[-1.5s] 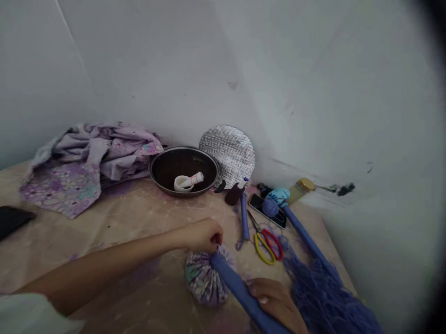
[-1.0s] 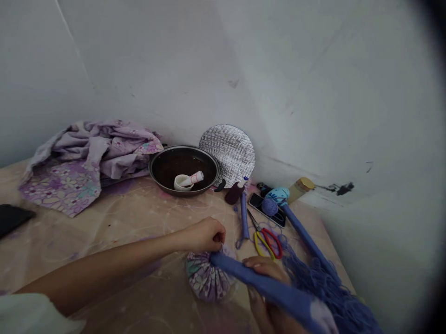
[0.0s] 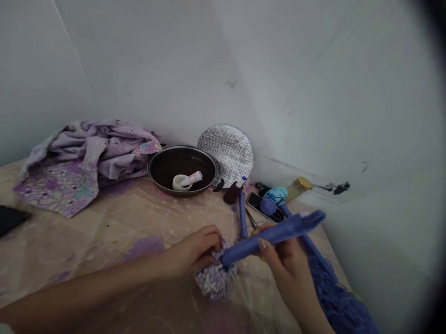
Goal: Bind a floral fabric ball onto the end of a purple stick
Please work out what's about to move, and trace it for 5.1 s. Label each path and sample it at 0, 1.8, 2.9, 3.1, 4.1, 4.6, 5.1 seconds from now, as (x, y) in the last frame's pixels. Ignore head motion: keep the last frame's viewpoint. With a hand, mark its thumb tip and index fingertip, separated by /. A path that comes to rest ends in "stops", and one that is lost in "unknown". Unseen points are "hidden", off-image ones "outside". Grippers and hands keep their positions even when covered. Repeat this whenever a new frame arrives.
purple stick with floral fabric ball: (236, 253) (231, 250) (227, 245) (227, 246) (219, 231) (216, 225) (213, 223)
left hand: (217, 258)/(218, 258) (216, 272)/(226, 246) (219, 268)/(224, 246) (220, 267)/(223, 245) unknown
right hand: (260, 239)/(258, 231) (237, 245)/(236, 239) (239, 247)/(235, 229) (229, 270)/(228, 249) (243, 255)/(236, 242) (229, 263)/(228, 249) (223, 272)/(217, 249)

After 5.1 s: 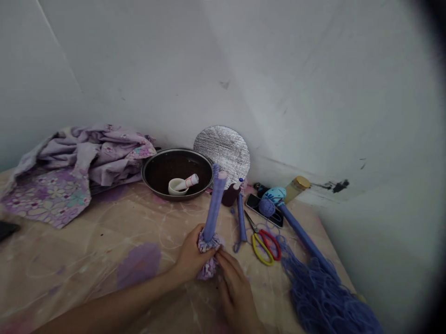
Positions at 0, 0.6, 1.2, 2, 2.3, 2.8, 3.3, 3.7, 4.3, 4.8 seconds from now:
purple stick with floral fabric ball: (210, 228) (208, 229) (207, 229) (208, 229) (208, 229) (208, 229) (204, 219) (206, 218) (208, 221) (209, 223)
left hand: (218, 246)/(215, 234) (219, 247)/(213, 234) (219, 249)/(211, 235) (218, 250)/(212, 228) (218, 250)/(213, 231) (216, 247)/(214, 229) (216, 235)/(212, 227) (217, 230)/(212, 226) (212, 266)/(216, 222) (218, 246)/(214, 227)
right hand: (222, 280)/(215, 256) (230, 265)/(225, 244) (224, 254)/(218, 251) (223, 228)/(223, 230) (222, 216)/(223, 223) (219, 200)/(219, 205) (211, 259)/(219, 230) (199, 265)/(216, 231) (202, 263)/(214, 227) (203, 266)/(224, 228)

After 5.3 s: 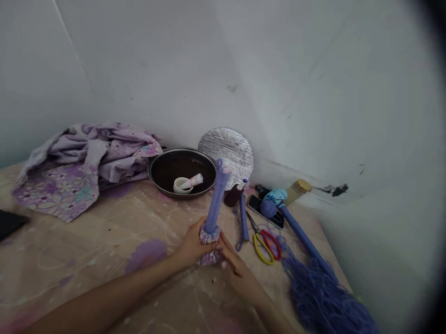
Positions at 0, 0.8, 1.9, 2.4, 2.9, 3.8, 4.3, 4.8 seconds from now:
purple stick with floral fabric ball: (212, 220) (213, 224) (216, 231) (219, 226) (219, 222) (219, 221) stops
left hand: (223, 245)/(217, 227) (219, 243)/(219, 220) (219, 249)/(220, 226) (219, 253)/(219, 222) (214, 243)/(217, 225) (218, 238)/(217, 224) (217, 250)/(218, 223) (220, 255)/(219, 221)
right hand: (221, 262)/(216, 238) (210, 209)/(212, 205) (210, 224)/(212, 221) (221, 210)/(222, 209) (219, 207)/(220, 204) (206, 258)/(221, 232) (210, 261)/(222, 230) (207, 256)/(217, 228)

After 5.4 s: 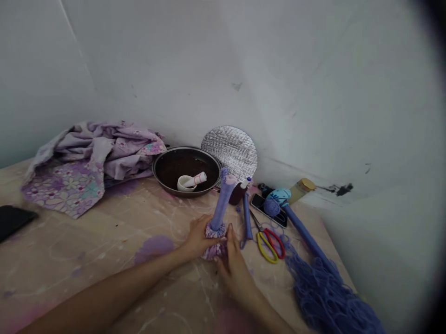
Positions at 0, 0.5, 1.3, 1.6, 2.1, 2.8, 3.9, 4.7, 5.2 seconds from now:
left hand: (225, 239)/(221, 223) (228, 244)/(225, 221) (227, 241)/(225, 213) (227, 241)/(225, 215) (225, 242)/(225, 217) (225, 240)/(224, 218) (225, 240)/(223, 220) (224, 240)/(223, 222) (225, 240)/(220, 228)
right hand: (219, 259)/(226, 229) (219, 262)/(216, 235) (227, 224)/(223, 227) (229, 222)/(223, 220) (232, 219)/(230, 222) (233, 221)/(229, 223) (231, 223)/(229, 224) (222, 204)/(225, 210) (227, 203)/(230, 210)

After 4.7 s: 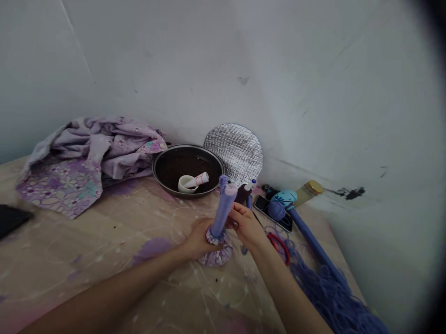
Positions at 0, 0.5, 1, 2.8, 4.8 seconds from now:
purple stick with floral fabric ball: (218, 226) (219, 224) (212, 221) (192, 211) (180, 217)
left hand: (226, 246)/(225, 226) (227, 247)/(222, 233) (226, 238)/(224, 229) (208, 215)/(209, 220) (200, 219)/(201, 223)
right hand: (225, 209)/(228, 215) (230, 207)/(233, 215) (233, 204)/(231, 199) (237, 248)/(217, 229) (212, 256)/(213, 262)

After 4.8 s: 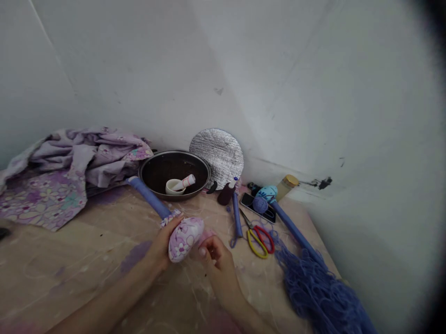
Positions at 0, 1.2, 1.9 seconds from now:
purple stick with floral fabric ball: (167, 216) (164, 213) (176, 220)
left hand: (186, 217)/(188, 221) (182, 213)/(185, 217) (194, 228)/(189, 226)
right hand: (198, 247)/(199, 253) (212, 211)/(211, 199) (206, 229)/(202, 216)

